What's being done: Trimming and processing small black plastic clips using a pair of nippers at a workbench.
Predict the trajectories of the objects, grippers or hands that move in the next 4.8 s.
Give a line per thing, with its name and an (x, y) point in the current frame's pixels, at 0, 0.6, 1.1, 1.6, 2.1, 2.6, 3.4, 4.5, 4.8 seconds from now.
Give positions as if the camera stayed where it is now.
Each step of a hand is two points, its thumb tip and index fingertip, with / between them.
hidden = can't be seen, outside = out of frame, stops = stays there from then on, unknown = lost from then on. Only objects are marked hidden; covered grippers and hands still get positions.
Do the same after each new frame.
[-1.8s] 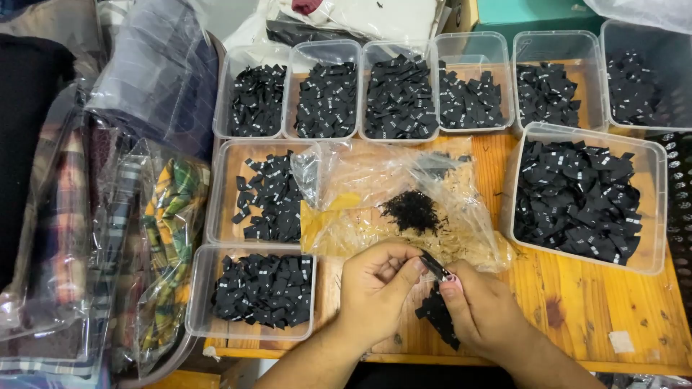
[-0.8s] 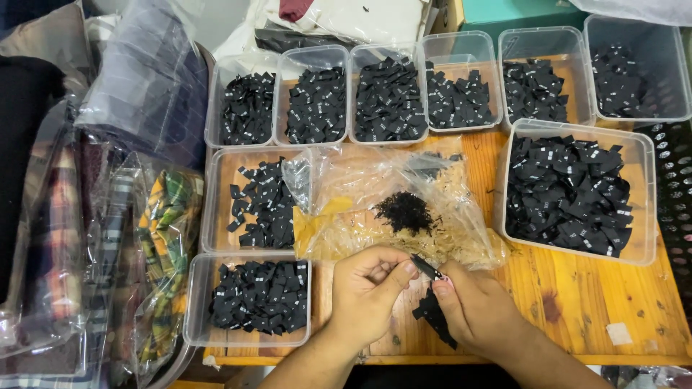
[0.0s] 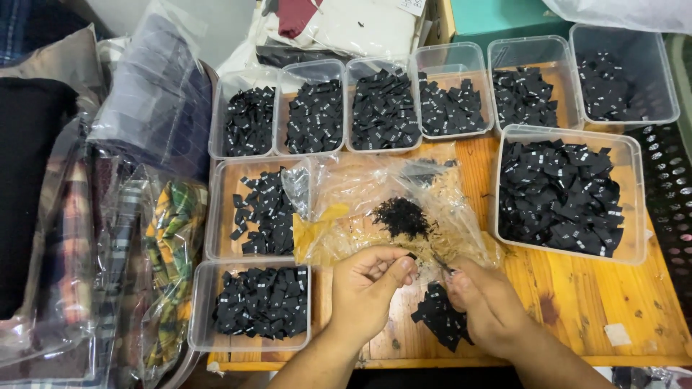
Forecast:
pink-handled thread nippers: (450, 271) (464, 272) (468, 283) (457, 289) (457, 288) (468, 285) (520, 290) (485, 304) (502, 279)
small black tag: (411, 256) (406, 253) (326, 299) (251, 293) hidden hidden hidden hidden hidden
small black tag: hidden hidden hidden hidden hidden hidden hidden (456, 316) (440, 299)
left hand: (408, 263)/(411, 256) (400, 264)/(407, 244) (325, 313)/(330, 298) (243, 299)/(240, 286) (250, 311)/(257, 295) (271, 328)/(278, 309) (460, 324)/(464, 300) (457, 317)/(459, 310) (441, 318)/(457, 286)
right hand: (457, 275)/(456, 300) (472, 270)/(469, 300) (476, 288)/(465, 306) (466, 296)/(459, 312) (466, 292)/(455, 310) (479, 295)/(462, 302) (507, 301)/(501, 292) (471, 315)/(476, 317) (477, 294)/(481, 299)

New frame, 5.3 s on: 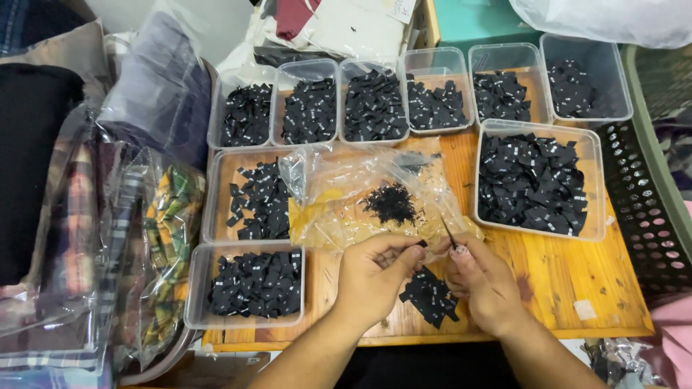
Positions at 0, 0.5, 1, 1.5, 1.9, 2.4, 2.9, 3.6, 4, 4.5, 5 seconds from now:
pink-handled thread nippers: (456, 247) (428, 257) (425, 256) (425, 257) (424, 256) (425, 255) (424, 255) (432, 250) (444, 245) stops
small black tag: (422, 244) (399, 234) (404, 236) (405, 237) (405, 236) (405, 235) (405, 234) (406, 232) (400, 226) (394, 230) (401, 234)
left hand: (422, 252)/(423, 245) (398, 239)/(399, 234) (401, 243)/(403, 239) (404, 243)/(404, 241) (404, 241)/(405, 241) (403, 239)/(405, 241) (404, 239)/(405, 240) (404, 237)/(408, 234) (396, 234)/(401, 223) (398, 236)/(396, 225) (402, 239)/(399, 230)
right hand: (458, 253)/(435, 254) (429, 263)/(426, 268) (428, 265)/(425, 264) (428, 265)/(427, 268) (428, 265)/(425, 265) (428, 263)/(429, 271) (427, 263)/(430, 271) (434, 252)/(438, 277) (452, 248)/(448, 274) (454, 250)/(444, 273) (449, 253)/(438, 273)

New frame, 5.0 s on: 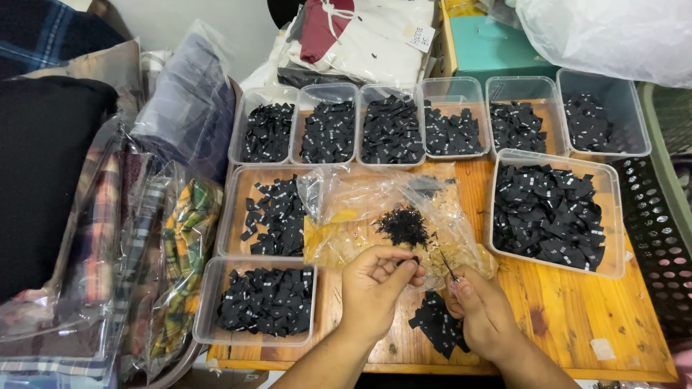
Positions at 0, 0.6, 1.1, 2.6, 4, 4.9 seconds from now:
pink-handled thread nippers: (454, 279) (443, 279) stops
right hand: (463, 283)/(450, 302) (445, 286)/(440, 292) (444, 288)/(443, 294) (443, 288)/(443, 298) (443, 288)/(447, 302) (445, 285)/(451, 303)

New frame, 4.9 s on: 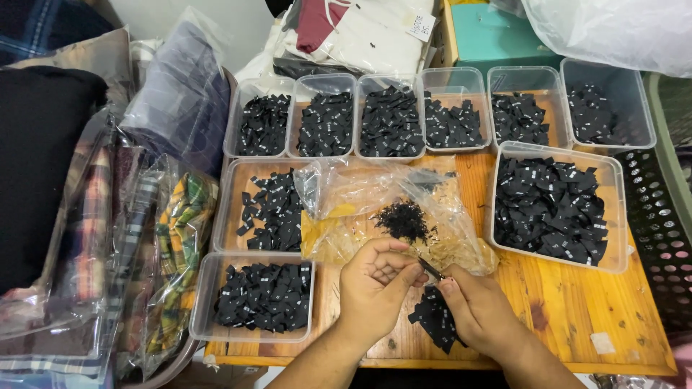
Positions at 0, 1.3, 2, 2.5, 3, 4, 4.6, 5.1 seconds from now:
pink-handled thread nippers: (441, 278) (443, 278) (464, 278) (460, 290) (457, 293) (465, 289) (497, 294) (488, 294)
small black tag: (419, 261) (417, 263) (408, 270) (284, 287) (248, 273) hidden hidden hidden
left hand: (419, 268)/(409, 249) (418, 270)/(406, 246) (394, 268)/(398, 254) (286, 296)/(281, 282) (241, 282)/(236, 268) (272, 167)/(272, 148) (416, 325)/(419, 306) (421, 320)/(426, 308)
right hand: (446, 282)/(451, 299) (445, 284)/(453, 299) (469, 283)/(457, 298) (464, 293)/(453, 295) (460, 298)/(450, 304) (471, 294)/(458, 299) (506, 302)/(482, 301) (495, 302)/(475, 305)

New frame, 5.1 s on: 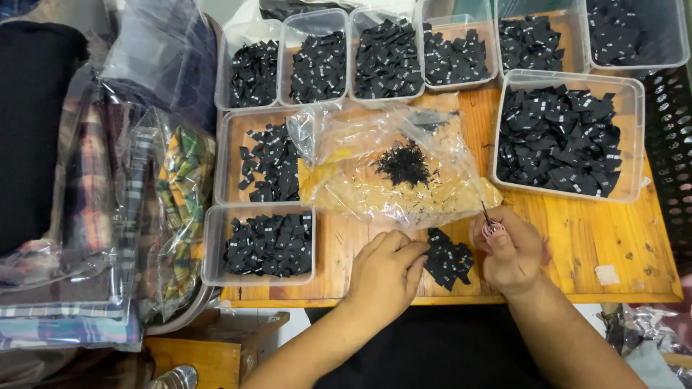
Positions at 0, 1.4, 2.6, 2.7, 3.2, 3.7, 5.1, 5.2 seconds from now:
pink-handled thread nippers: (490, 226) (470, 227) (440, 215) stops
left hand: (423, 257)/(428, 245) (423, 207)/(420, 188) (411, 195)/(411, 192) (412, 196)/(411, 193) (411, 197)/(411, 193) (412, 197)/(411, 195) (412, 201)/(410, 200) (411, 201)/(411, 201)
right hand: (496, 232)/(477, 238) (479, 228)/(462, 241) (440, 221)/(436, 221) (440, 222)/(438, 221) (438, 221)/(437, 224) (438, 221)/(439, 227) (438, 228)/(445, 234) (438, 227)/(445, 233)

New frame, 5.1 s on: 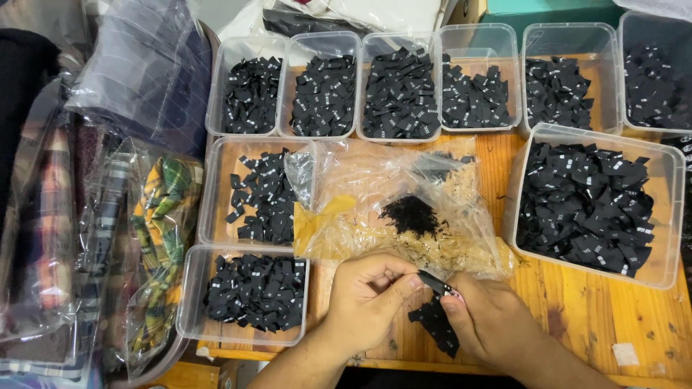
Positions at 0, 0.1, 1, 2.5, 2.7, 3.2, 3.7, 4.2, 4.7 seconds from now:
pink-handled thread nippers: (447, 290) (447, 290) (449, 289) (446, 288) (451, 287) (446, 289) (451, 286) (460, 285) (458, 284)
left hand: (422, 279)/(419, 277) (421, 278)/(420, 278) (421, 279)/(419, 278) (424, 280)/(421, 283) (423, 280)/(422, 279) (426, 281)/(423, 289) (428, 283)/(426, 283) (417, 271)/(420, 257) (416, 271)/(416, 262)
right hand: (447, 302)/(453, 305) (446, 301)/(453, 305) (449, 299)/(451, 306) (447, 297)/(447, 301) (453, 294)/(445, 301) (447, 298)/(449, 306) (453, 293)/(459, 307) (464, 293)/(452, 297) (459, 292)/(453, 303)

